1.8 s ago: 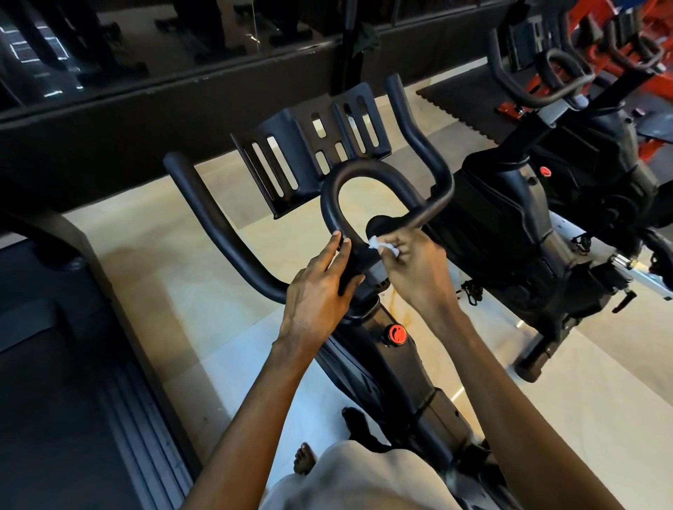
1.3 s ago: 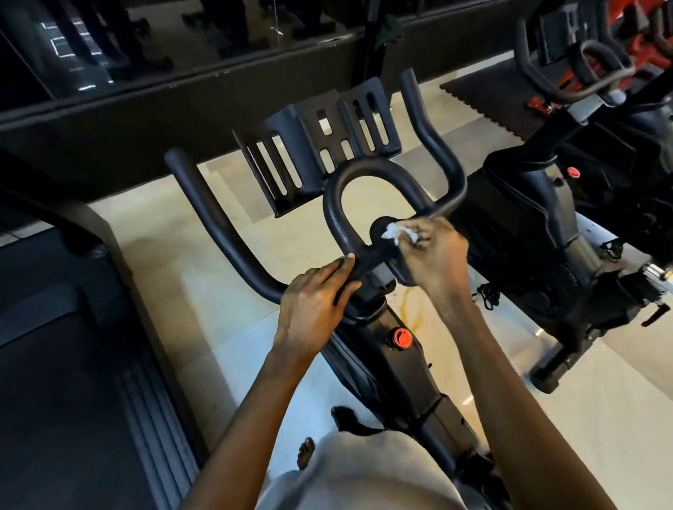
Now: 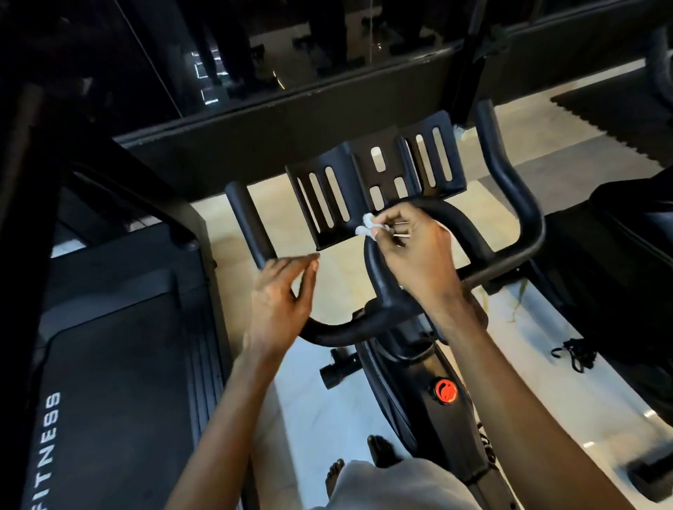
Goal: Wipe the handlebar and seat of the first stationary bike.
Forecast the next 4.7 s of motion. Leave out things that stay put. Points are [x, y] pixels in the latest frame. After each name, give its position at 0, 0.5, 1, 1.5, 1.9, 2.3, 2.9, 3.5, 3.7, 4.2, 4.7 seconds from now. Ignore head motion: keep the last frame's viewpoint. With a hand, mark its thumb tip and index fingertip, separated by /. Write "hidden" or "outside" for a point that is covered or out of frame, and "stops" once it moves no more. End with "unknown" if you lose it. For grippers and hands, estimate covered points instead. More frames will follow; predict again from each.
small white wipe: [369, 226] [301, 169] [314, 227] [321, 220] [305, 169] [310, 164] [319, 159] [342, 224] [336, 198] [335, 206] [349, 196]
left hand: [307, 258]/[310, 247] [280, 180]/[279, 159] [285, 179]/[277, 156] [288, 178]/[278, 154] [286, 179]/[276, 153] [290, 178]/[277, 153] [292, 178]/[282, 158] [289, 179]/[281, 156] [289, 178]/[281, 155] [298, 177]/[291, 156] [312, 175]/[312, 159]
right hand: [371, 229]/[373, 221] [306, 173]/[301, 170] [317, 224]/[319, 227] [319, 224]/[317, 223] [313, 171]/[303, 166] [325, 166]/[312, 161] [333, 160]/[324, 152] [342, 220]/[344, 215] [339, 202]/[340, 194] [343, 206]/[341, 200] [359, 196]/[354, 188]

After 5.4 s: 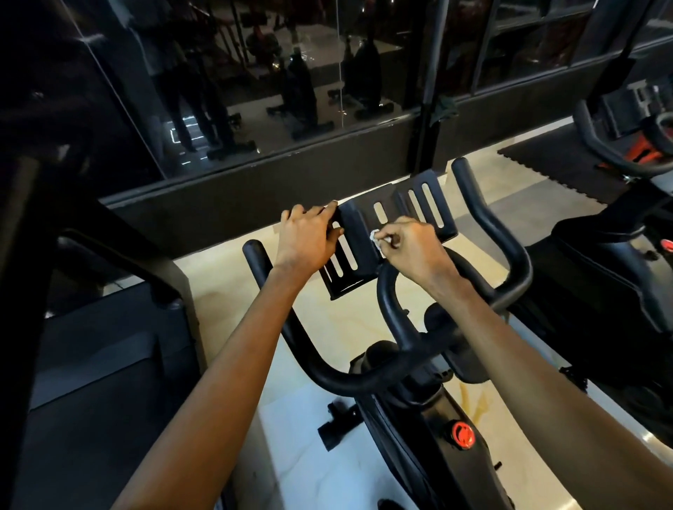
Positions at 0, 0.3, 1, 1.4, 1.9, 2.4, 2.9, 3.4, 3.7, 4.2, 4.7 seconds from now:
small white wipe: [376, 240] [364, 207] [373, 223] [372, 204] [371, 200] [380, 196] [383, 243] [389, 194] [408, 220] [404, 192] [414, 196]
left hand: [338, 226]/[330, 199] [339, 224]/[330, 199] [342, 229]/[327, 203] [342, 222]/[329, 201] [345, 223]/[332, 198] [345, 224]/[332, 200] [347, 223]/[332, 201] [358, 209]/[346, 190] [365, 207]/[361, 186] [385, 202]/[378, 183] [390, 203]/[377, 185]
right hand: [383, 237]/[375, 231] [369, 213]/[363, 204] [377, 229]/[371, 224] [373, 211]/[366, 198] [373, 211]/[365, 197] [388, 199]/[378, 191] [387, 246]/[381, 246] [395, 199]/[387, 190] [413, 223]/[403, 216] [409, 201]/[402, 193] [417, 200]/[413, 193]

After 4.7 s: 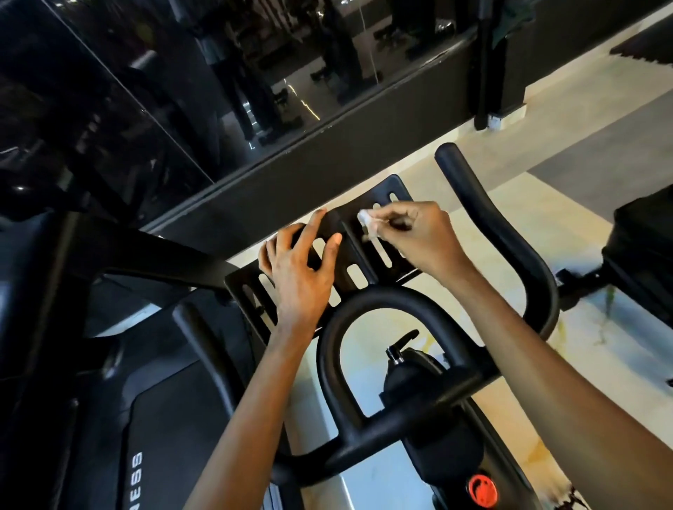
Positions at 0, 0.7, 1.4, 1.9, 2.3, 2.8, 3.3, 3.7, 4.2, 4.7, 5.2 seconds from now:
small white wipe: [367, 221] [383, 255] [355, 204] [382, 199] [385, 206] [372, 195] [387, 229] [401, 262] [391, 277] [383, 290] [455, 395]
left hand: [333, 237]/[319, 212] [340, 241]/[319, 212] [342, 233]/[326, 204] [338, 237]/[325, 204] [338, 238]/[325, 204] [339, 238]/[327, 203] [338, 240]/[325, 204] [334, 293]/[319, 258] [332, 363]/[316, 319] [343, 425]/[320, 355] [354, 454]/[362, 409]
right hand: [371, 226]/[366, 217] [382, 243]/[376, 239] [362, 214]/[351, 201] [407, 214]/[391, 214] [398, 208]/[382, 206] [392, 198]/[378, 200] [399, 270]/[391, 266] [400, 266]/[394, 261] [358, 315]/[348, 300] [397, 313]/[387, 297] [456, 415]/[455, 395]

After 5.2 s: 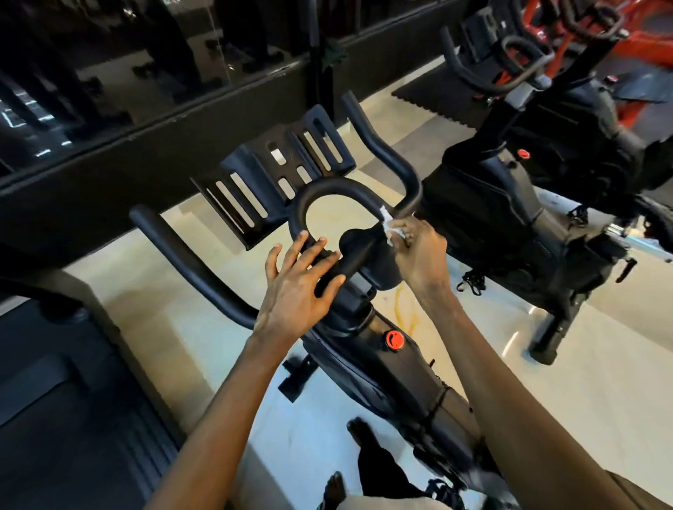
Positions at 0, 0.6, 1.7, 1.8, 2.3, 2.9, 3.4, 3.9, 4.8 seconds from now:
small white wipe: [390, 224] [398, 264] outside outside outside outside outside [624, 480] outside
left hand: [339, 277]/[333, 256] [342, 271]/[337, 251] [639, 310]/[662, 296] [670, 337]/outside outside [626, 475]/[639, 478] [599, 467]/[609, 473] [601, 448]/[612, 458] [621, 503]/[642, 487]
right hand: [393, 235]/[390, 225] [405, 275]/[394, 262] outside outside outside outside outside [610, 485]/[621, 484] outside

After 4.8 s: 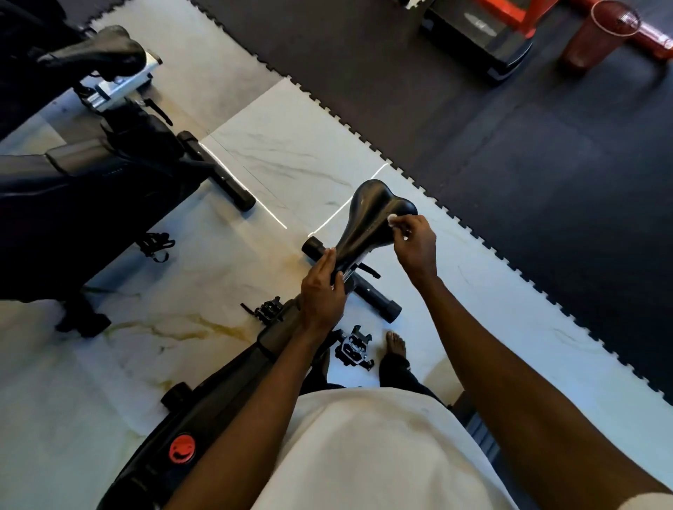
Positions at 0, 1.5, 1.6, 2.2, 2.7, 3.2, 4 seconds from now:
small white wipe: [392, 220] [370, 217] [384, 212] [386, 204] [373, 223] [364, 219] [400, 222]
left hand: [340, 274]/[330, 250] [351, 261]/[317, 273] [355, 259]/[322, 277] [387, 236]/[353, 263] [410, 229]/[383, 241] [415, 218]/[399, 238] [421, 230]/[407, 237]
right hand: [395, 226]/[391, 221] [383, 221]/[373, 217] [395, 216]/[385, 213] [394, 202]/[386, 207] [379, 213]/[369, 223] [367, 210]/[365, 224] [396, 214]/[393, 224]

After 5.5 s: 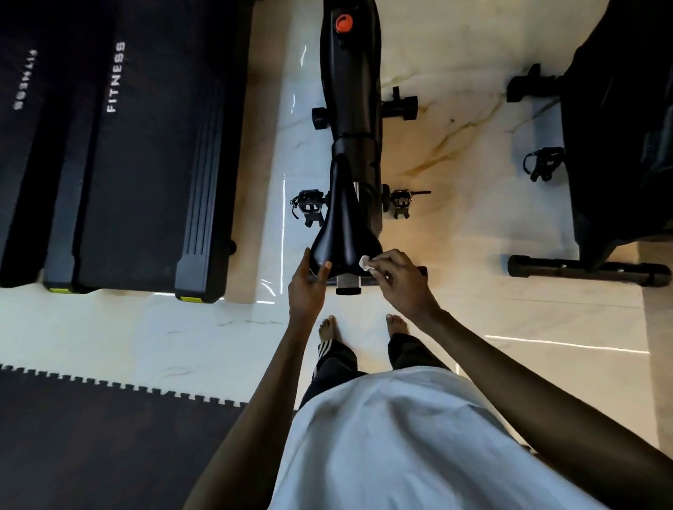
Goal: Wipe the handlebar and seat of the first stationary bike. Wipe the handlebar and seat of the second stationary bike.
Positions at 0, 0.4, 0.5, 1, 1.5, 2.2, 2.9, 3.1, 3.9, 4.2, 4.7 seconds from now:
small white wipe: [366, 263] [363, 215] [366, 221] [346, 267] [341, 221] [332, 168] [362, 222] [366, 248] [363, 255] [449, 229] outside
left hand: [327, 265]/[307, 252] [335, 258]/[312, 247] [337, 256]/[313, 246] [329, 258]/[314, 245] [327, 259]/[311, 244] [334, 241]/[319, 231] [341, 238]/[324, 228] [340, 238]/[325, 227] [330, 247]/[320, 231] [333, 235]/[328, 220] [521, 37]/[525, 12]
right hand: [377, 269]/[370, 262] [371, 223]/[365, 215] [371, 228]/[367, 221] [359, 271]/[347, 267] [346, 225]/[344, 222] [337, 168]/[333, 167] [373, 226]/[369, 226] [378, 248]/[373, 250] [374, 259]/[369, 260] [460, 236]/[444, 222] outside

